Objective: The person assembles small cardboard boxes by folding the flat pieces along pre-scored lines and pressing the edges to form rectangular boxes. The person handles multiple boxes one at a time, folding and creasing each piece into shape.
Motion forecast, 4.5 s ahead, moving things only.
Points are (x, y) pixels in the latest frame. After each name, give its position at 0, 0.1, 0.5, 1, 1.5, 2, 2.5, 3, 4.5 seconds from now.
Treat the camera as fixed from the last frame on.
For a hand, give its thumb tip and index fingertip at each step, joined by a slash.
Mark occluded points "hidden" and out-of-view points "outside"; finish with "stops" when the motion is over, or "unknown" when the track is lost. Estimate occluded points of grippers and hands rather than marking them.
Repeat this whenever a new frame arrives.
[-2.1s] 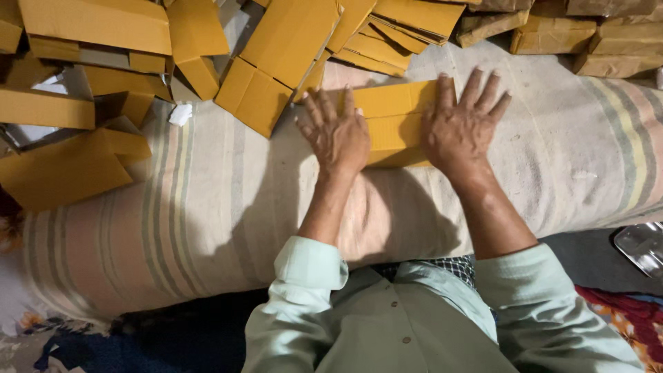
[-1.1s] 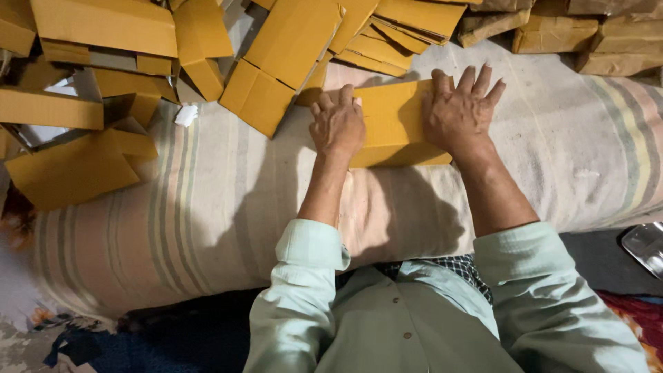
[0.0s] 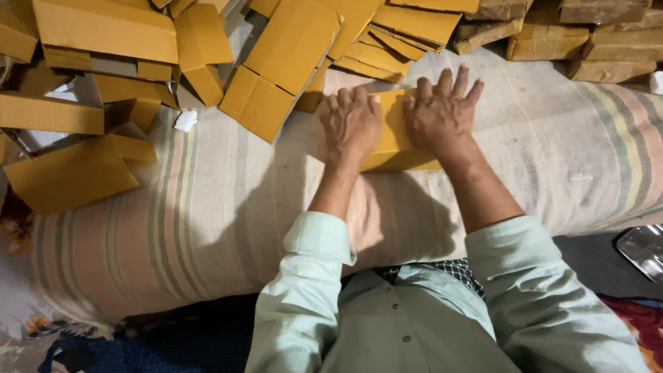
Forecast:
left hand: (376, 101)/(363, 95) (384, 103)/(369, 88) (368, 107)/(357, 88) (351, 108)/(344, 98) (379, 115)/(376, 86) (390, 150)/(407, 110) (371, 172)/(351, 119) (350, 94)/(334, 96) (380, 105)/(343, 84)
right hand: (406, 99)/(422, 82) (396, 102)/(411, 78) (409, 100)/(426, 72) (381, 96)/(393, 101) (384, 146)/(413, 90) (412, 168)/(412, 97) (410, 160)/(434, 97) (388, 155)/(435, 99) (413, 102)/(434, 75)

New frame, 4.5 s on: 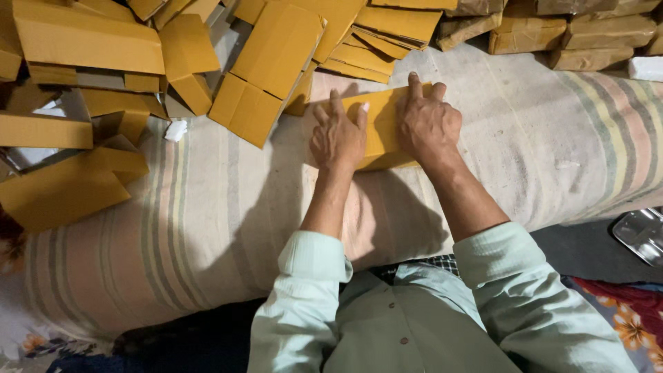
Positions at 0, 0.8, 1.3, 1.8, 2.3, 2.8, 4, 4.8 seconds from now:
small yellow cardboard box: (382, 126) (386, 129) (386, 129) (399, 142) stops
left hand: (367, 105)/(329, 86) (376, 108)/(338, 105) (379, 111)/(339, 103) (388, 120)/(351, 118) (362, 121)/(348, 117) (403, 142)/(347, 111) (394, 129)/(352, 111) (376, 126)/(353, 116)
right hand: (399, 100)/(417, 73) (402, 102)/(436, 85) (389, 103)/(428, 78) (425, 106)/(449, 99) (414, 115)/(448, 92) (410, 121)/(442, 88) (412, 119)/(447, 103) (423, 112)/(444, 103)

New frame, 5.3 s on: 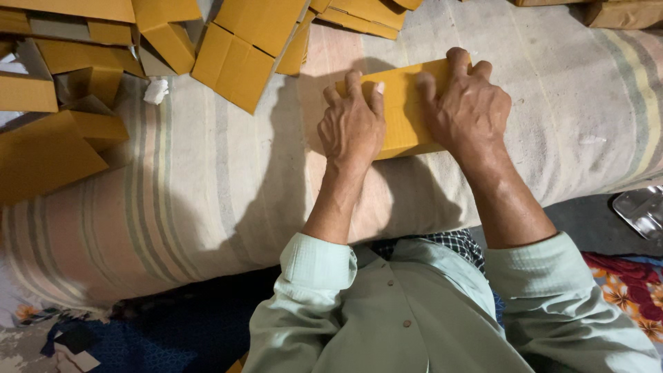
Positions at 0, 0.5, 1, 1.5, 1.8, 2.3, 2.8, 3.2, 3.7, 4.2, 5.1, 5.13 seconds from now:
small yellow cardboard box: (405, 108) (405, 108) (405, 108) (406, 108) (406, 109) (407, 109) (405, 108) (406, 108) (408, 104) (406, 68) (397, 87) (396, 87)
left hand: (381, 86)/(350, 71) (381, 87)/(353, 72) (378, 87)/(351, 72) (385, 92)/(351, 76) (386, 90)/(352, 73) (376, 87)/(353, 71) (382, 91)/(351, 75) (383, 90)/(351, 75) (388, 95)/(332, 89) (396, 120)/(327, 60) (350, 142)/(313, 86) (340, 129)/(307, 81)
right hand: (421, 77)/(461, 57) (427, 75)/(459, 61) (422, 80)/(459, 59) (427, 76)/(461, 62) (422, 80)/(462, 62) (435, 73)/(459, 62) (420, 85)/(460, 65) (421, 80)/(458, 62) (434, 79)/(477, 65) (446, 97)/(469, 63) (451, 130)/(466, 101) (451, 130)/(466, 103)

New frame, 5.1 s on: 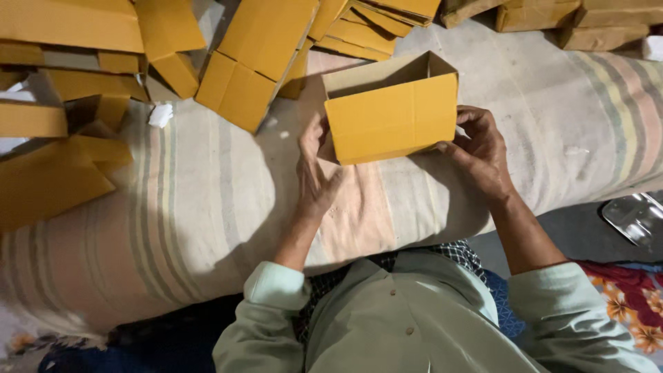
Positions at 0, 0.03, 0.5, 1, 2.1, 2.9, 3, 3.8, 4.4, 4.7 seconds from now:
small yellow cardboard box: (392, 109) (391, 108) (392, 107) (380, 102) (394, 103) (388, 100) (392, 100) (398, 109) (395, 110) (396, 117)
left hand: (350, 160)/(313, 109) (340, 149)/(307, 105) (341, 122)/(326, 102) (322, 66)/(327, 69) (353, 124)/(350, 93) (390, 117)/(364, 62) (389, 114)/(362, 83) (390, 122)/(360, 107) (382, 116)/(332, 76) (381, 118)/(356, 93)
right hand: (443, 146)/(456, 120) (444, 147)/(456, 121) (446, 105)/(438, 100) (412, 141)/(425, 108) (453, 102)/(460, 54) (406, 111)/(425, 76) (413, 100)/(428, 67) (421, 88)/(423, 80) (417, 103)/(455, 53) (421, 93)/(435, 80)

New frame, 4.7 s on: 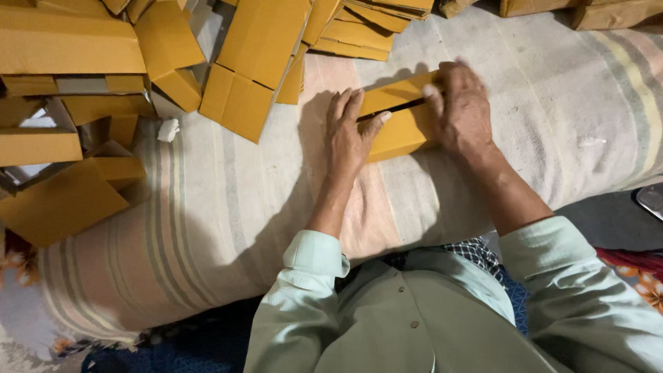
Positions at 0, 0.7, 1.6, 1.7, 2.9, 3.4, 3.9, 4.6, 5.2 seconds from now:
small yellow cardboard box: (399, 114) (385, 120) (399, 121) (397, 120) (406, 116) (397, 115) (397, 121) (399, 135) (399, 130)
left hand: (382, 117)/(356, 93) (353, 106)/(336, 91) (380, 91)/(368, 91) (412, 84)/(398, 81) (385, 88)/(376, 91) (353, 94)/(346, 89) (360, 94)/(352, 100) (369, 121)/(355, 102) (393, 181)/(385, 116)
right hand: (422, 89)/(438, 73) (397, 95)/(414, 60) (429, 91)/(444, 63) (429, 89)/(445, 63) (433, 91)/(444, 65) (361, 96)/(371, 92) (414, 81)/(430, 82) (421, 102)/(432, 75) (395, 170)/(394, 112)

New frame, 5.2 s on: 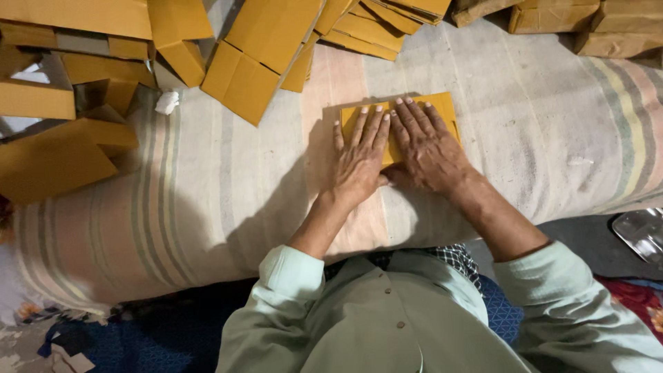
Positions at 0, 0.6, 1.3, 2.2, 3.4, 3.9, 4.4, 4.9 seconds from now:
left hand: (387, 180)/(387, 115) (392, 173)/(390, 115) (381, 119)/(376, 96) (373, 99)/(366, 104) (388, 102)/(388, 92) (378, 104)/(371, 100) (402, 171)/(377, 122) (396, 176)/(390, 107)
right hand: (390, 170)/(396, 112) (400, 165)/(406, 110) (385, 109)/(385, 102) (396, 102)/(405, 107) (398, 105)/(406, 99) (395, 103)/(405, 101) (391, 112)/(408, 95) (402, 179)/(408, 111)

